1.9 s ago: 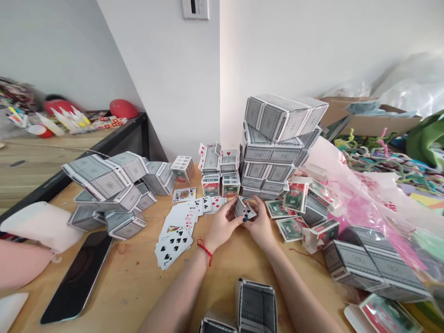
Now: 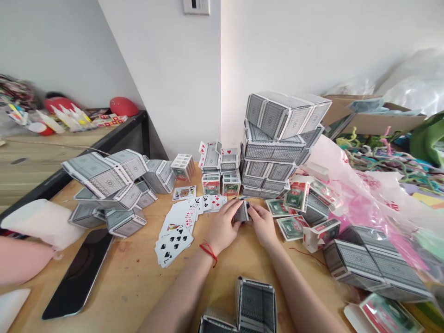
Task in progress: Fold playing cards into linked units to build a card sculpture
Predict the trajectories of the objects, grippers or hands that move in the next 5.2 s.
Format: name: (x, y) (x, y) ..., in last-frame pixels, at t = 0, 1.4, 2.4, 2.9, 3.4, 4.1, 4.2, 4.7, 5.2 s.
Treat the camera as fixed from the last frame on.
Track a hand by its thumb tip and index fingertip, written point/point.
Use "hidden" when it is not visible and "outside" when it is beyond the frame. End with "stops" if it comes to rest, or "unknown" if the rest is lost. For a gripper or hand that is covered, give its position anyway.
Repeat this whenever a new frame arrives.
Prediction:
left hand: (236, 221)/(244, 202) (236, 224)/(245, 203) (238, 221)/(242, 202) (235, 219)/(239, 201) (239, 225)/(249, 207) (235, 211)/(232, 212) (234, 210)/(232, 214) (230, 208)/(235, 209) (227, 208)/(224, 201)
right hand: (248, 207)/(243, 204) (247, 208)/(242, 217) (243, 211)/(236, 211) (239, 214)/(234, 207) (241, 213)/(240, 216) (241, 212)/(241, 222) (241, 212)/(240, 223) (245, 210)/(241, 215) (245, 209)/(242, 209)

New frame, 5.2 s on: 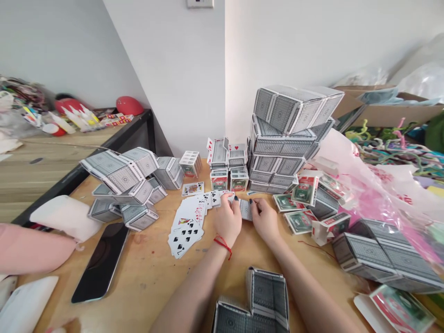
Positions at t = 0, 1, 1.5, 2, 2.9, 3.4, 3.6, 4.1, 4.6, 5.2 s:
folded grey-backed card unit: (245, 209) (247, 210) (246, 218) stops
spread of face-up playing cards: (192, 216) (197, 218) (197, 219) (210, 207) (213, 199) (209, 197) stops
left hand: (235, 202)/(232, 196) (246, 208)/(246, 199) (229, 222)/(219, 203) (216, 218)/(202, 198) (231, 204)/(225, 195) (230, 203)/(232, 198) (236, 208)/(240, 201) (234, 208)/(236, 198) (228, 203)/(229, 193) (244, 220)/(251, 225)
right hand: (253, 204)/(250, 203) (255, 205)/(250, 201) (257, 205)/(254, 200) (256, 206)/(252, 201) (256, 206)/(252, 200) (255, 201)/(251, 198) (255, 197)/(248, 198) (255, 198)/(254, 192) (251, 200)/(248, 193) (254, 198)/(250, 191)

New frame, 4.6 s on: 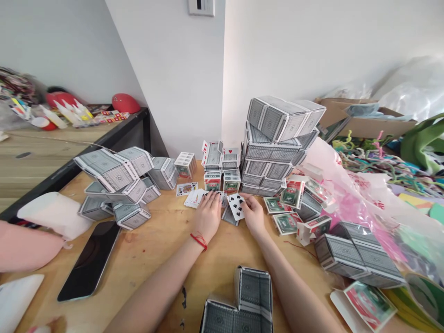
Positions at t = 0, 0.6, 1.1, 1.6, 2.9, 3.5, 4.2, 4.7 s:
second numbered playing card: hidden (233, 199) (228, 202) (238, 203) (241, 200) stops
left hand: (220, 204)/(222, 195) (234, 221)/(241, 225) (220, 203)/(226, 208) (226, 205)/(229, 198) (225, 201)/(225, 200) (226, 203)/(227, 202) stops
right hand: (242, 202)/(240, 195) (244, 200)/(241, 194) (238, 208)/(236, 201) (236, 210)/(236, 202) (238, 203)/(236, 203) stops

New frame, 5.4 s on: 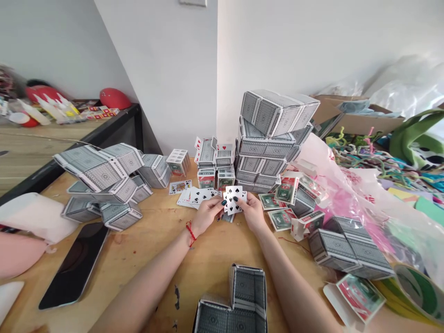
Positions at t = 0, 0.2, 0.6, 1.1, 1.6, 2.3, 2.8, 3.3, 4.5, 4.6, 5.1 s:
spades playing card: (234, 200) (234, 200) (235, 202) (232, 204) (229, 203) (235, 199) (232, 200) (231, 202) (226, 203) stops
second numbered playing card: (243, 197) (244, 197) (243, 198) (241, 200) (239, 199) (244, 198) (242, 198) (241, 200) (235, 203) stops
left hand: (227, 203)/(224, 215) (229, 203)/(229, 206) (232, 203)/(229, 207) (228, 202)/(222, 210) (222, 198)/(221, 211) (229, 204)/(224, 210) (227, 201)/(223, 211) (225, 204)/(221, 210) (221, 199)/(219, 209) stops
right hand: (237, 199)/(236, 194) (237, 199)/(237, 196) (236, 200)/(237, 198) (233, 202)/(233, 200) (232, 202)/(233, 203) (236, 199)/(237, 201) (234, 200)/(234, 200) (232, 200)/(233, 201) (232, 202)/(229, 204) stops

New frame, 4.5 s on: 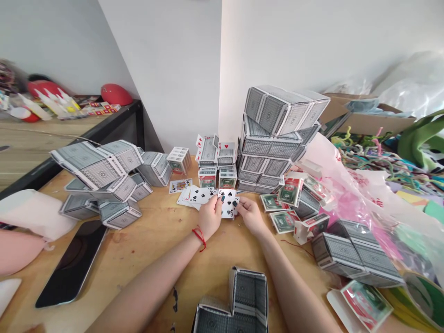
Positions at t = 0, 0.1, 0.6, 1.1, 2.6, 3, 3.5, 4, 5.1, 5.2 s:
left hand: (221, 199)/(219, 210) (220, 199)/(219, 209) (220, 198)/(218, 209) (226, 206)/(222, 205) (227, 208)/(224, 199) (230, 211)/(231, 200) (225, 207)/(224, 200) (225, 207)/(225, 199) (224, 207)/(223, 195) (225, 209)/(225, 198)

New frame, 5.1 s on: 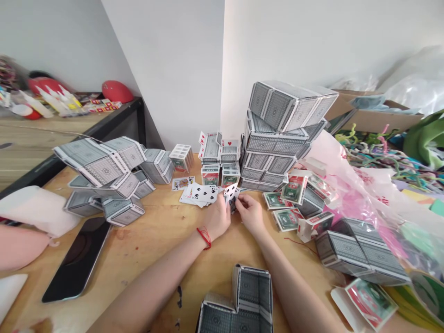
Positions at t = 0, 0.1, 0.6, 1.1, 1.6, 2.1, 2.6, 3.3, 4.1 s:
left hand: (227, 205)/(226, 193) (228, 207)/(228, 196) (226, 203)/(223, 191) (231, 205)/(229, 197) (226, 198)/(231, 203) (237, 205)/(239, 198) (234, 201)/(234, 200) (225, 196)/(228, 199) (223, 197)/(226, 183)
right hand: (236, 201)/(233, 199) (237, 201)/(234, 201) (239, 198)/(235, 200) (236, 198)/(232, 206) (236, 199)/(233, 211) (228, 209)/(224, 212) (226, 209)/(224, 214) (234, 199)/(229, 206) (235, 201)/(237, 185)

